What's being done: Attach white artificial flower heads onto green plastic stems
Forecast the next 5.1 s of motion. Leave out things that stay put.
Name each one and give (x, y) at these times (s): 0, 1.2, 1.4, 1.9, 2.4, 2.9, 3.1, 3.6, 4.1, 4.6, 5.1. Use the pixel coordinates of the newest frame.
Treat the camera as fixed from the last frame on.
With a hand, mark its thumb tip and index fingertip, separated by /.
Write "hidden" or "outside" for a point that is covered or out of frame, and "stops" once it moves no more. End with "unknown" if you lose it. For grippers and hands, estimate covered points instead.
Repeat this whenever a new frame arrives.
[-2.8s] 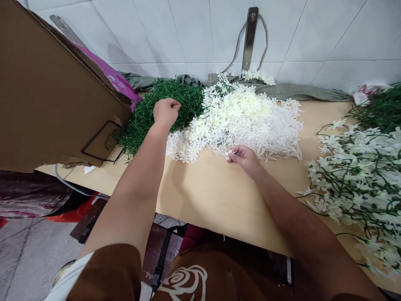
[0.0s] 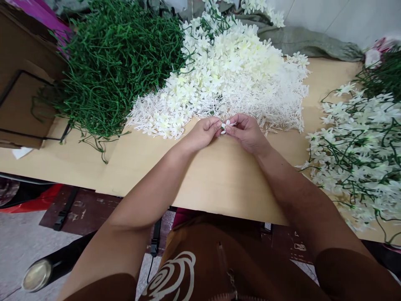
white flower head: (225, 126) (224, 132) (225, 131) (226, 129) (226, 128) (228, 127) (227, 128) (226, 131) (226, 131) (225, 127) (221, 136)
forked green plastic stem: hidden hidden hidden hidden hidden hidden hidden hidden hidden (212, 117) (206, 124)
left hand: (230, 122)/(216, 135) (227, 126)/(216, 135) (229, 126)/(217, 136) (231, 124)/(218, 136) (230, 122)/(217, 134) (231, 122)/(218, 135) (229, 124)/(218, 135) (225, 126)/(218, 136) (227, 126)/(219, 137) (207, 99)/(209, 115) (211, 110)/(210, 108)
right hand: (225, 128)/(230, 127) (221, 136)/(229, 133) (221, 137)/(229, 132) (222, 134)/(229, 130) (224, 136)/(227, 130) (226, 131)/(232, 130) (226, 133)/(234, 130) (221, 137)/(231, 132) (220, 135)/(229, 132) (225, 127)/(229, 128) (223, 133)/(220, 139)

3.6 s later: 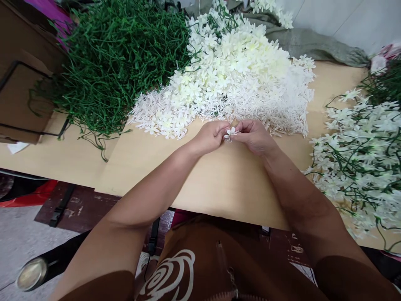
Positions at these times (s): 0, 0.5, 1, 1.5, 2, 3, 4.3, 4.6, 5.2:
white flower head: (231, 133) (230, 134) (230, 129) (226, 138) (220, 134) (230, 158) stops
forked green plastic stem: hidden hidden (217, 118) (211, 125) (197, 128) (212, 148) stops
white flower head: hidden hidden hidden hidden hidden hidden (198, 113) (202, 118) (205, 125)
left hand: (230, 128)/(222, 138) (231, 128)/(223, 139) (212, 100)/(214, 116) (217, 112)/(215, 109) (207, 109)/(202, 106) (138, 92)/(139, 92) (198, 110)/(200, 103) (203, 114)/(201, 113) (206, 129)/(203, 125)
right hand: (225, 139)/(235, 135) (224, 137)/(233, 134) (230, 130)/(234, 130) (228, 135)/(224, 141) (227, 136)/(222, 132) (241, 125)/(240, 129) (243, 120)/(239, 115) (240, 120)/(236, 121) (242, 121)/(237, 119)

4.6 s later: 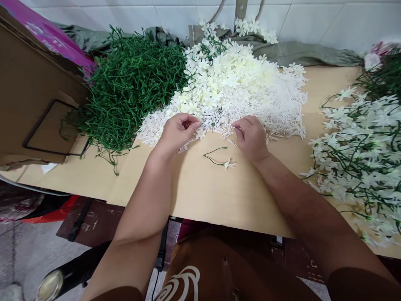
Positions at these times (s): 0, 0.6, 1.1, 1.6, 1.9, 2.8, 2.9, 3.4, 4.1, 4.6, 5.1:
white flower head: (229, 165) (229, 165) (229, 165) (229, 165) (229, 165) (229, 165) (225, 158) (224, 152) (222, 153) (222, 152) (226, 147)
forked green plastic stem: (211, 156) (211, 156) (211, 156) (211, 156) (211, 156) (214, 159) (213, 153) (211, 149) (210, 150) (211, 150) (215, 146)
white flower head: (200, 130) (204, 135) (207, 130) (221, 132) (222, 132) (228, 134) (228, 137) (226, 135) (224, 136) stops
left hand: (200, 126)/(199, 125) (205, 139)/(202, 136) (206, 131)/(204, 129) (219, 132)/(216, 130) (221, 132)/(217, 131) (220, 149)/(221, 148) (220, 143)/(220, 144) (223, 136)/(220, 135) (223, 134)/(218, 135) (221, 137)/(217, 138) (223, 134)/(216, 137)
right hand: (236, 128)/(232, 129) (237, 129)/(233, 128) (231, 130)/(231, 133) (225, 131)/(226, 134) (226, 132)/(226, 134) (224, 130)/(232, 131) (225, 131)/(232, 132) (225, 131)/(231, 132) (223, 133)/(230, 132) (223, 138)/(227, 137) (218, 138)/(226, 137)

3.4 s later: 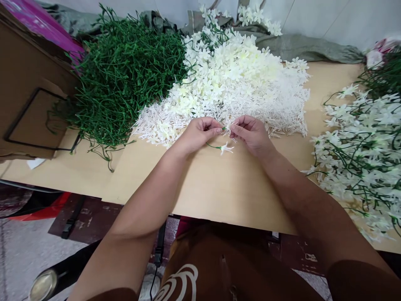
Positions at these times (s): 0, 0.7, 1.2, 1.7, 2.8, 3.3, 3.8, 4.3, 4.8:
forked green plastic stem: (212, 145) (211, 146) (212, 146) (217, 142) (219, 143) (218, 143) (215, 147) (221, 143) (326, 79)
left hand: (224, 132)/(221, 131) (224, 130)/(219, 131) (222, 133)/(218, 134) (225, 130)/(218, 133) (224, 132)/(219, 133) (229, 128)/(220, 132) (231, 126)/(221, 136) (228, 126)/(221, 135) (218, 114)/(220, 126)
right hand: (228, 127)/(233, 128) (226, 129)/(232, 128) (225, 134)/(229, 133) (220, 134)/(228, 133) (219, 137)/(227, 135) (219, 132)/(228, 132) (224, 129)/(229, 130) (219, 130)/(229, 129) (349, 90)/(352, 92)

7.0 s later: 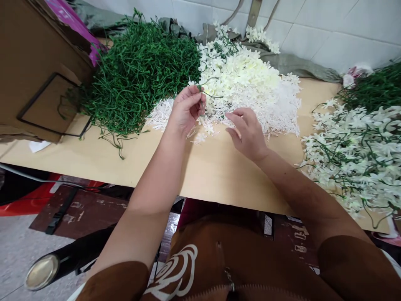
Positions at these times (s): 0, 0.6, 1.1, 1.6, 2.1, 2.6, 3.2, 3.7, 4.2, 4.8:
forked green plastic stem: (206, 88) (209, 111) (218, 107) (236, 155) (238, 151) stops
left hand: (204, 90)/(203, 92) (218, 101)/(216, 105) (223, 103)/(220, 106) (236, 150)/(234, 150) (212, 121)/(216, 120) (228, 111)/(229, 113) (228, 113)/(230, 114) (231, 114)/(236, 111) (235, 112)/(237, 109) (230, 112)/(235, 108)
right hand: (225, 130)/(219, 120) (219, 132)/(214, 127) (238, 128)/(236, 126) (244, 126)/(239, 127) (231, 125)/(227, 128) (241, 109)/(243, 106) (236, 110)/(238, 111) (236, 111)/(239, 114) stops

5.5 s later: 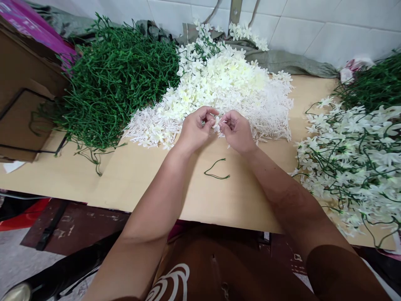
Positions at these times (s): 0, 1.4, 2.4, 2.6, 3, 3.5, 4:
forked green plastic stem: (211, 171) (211, 171) (211, 171) (220, 166) (218, 162) (217, 148) (218, 150)
white flower head: (217, 123) (224, 121) (233, 139) (241, 129) (237, 133) (233, 135) (232, 134)
left hand: (212, 121)/(218, 115) (222, 122)/(221, 122) (219, 147)/(218, 148) (223, 156)/(219, 152) (223, 150)/(219, 148) (222, 143)/(219, 142) (226, 140)/(226, 137)
right hand: (215, 121)/(222, 124) (225, 120)/(228, 121) (232, 139)/(235, 138) (237, 131)/(243, 130) (235, 135)/(239, 133) (234, 136)/(236, 135) (233, 136)/(235, 135)

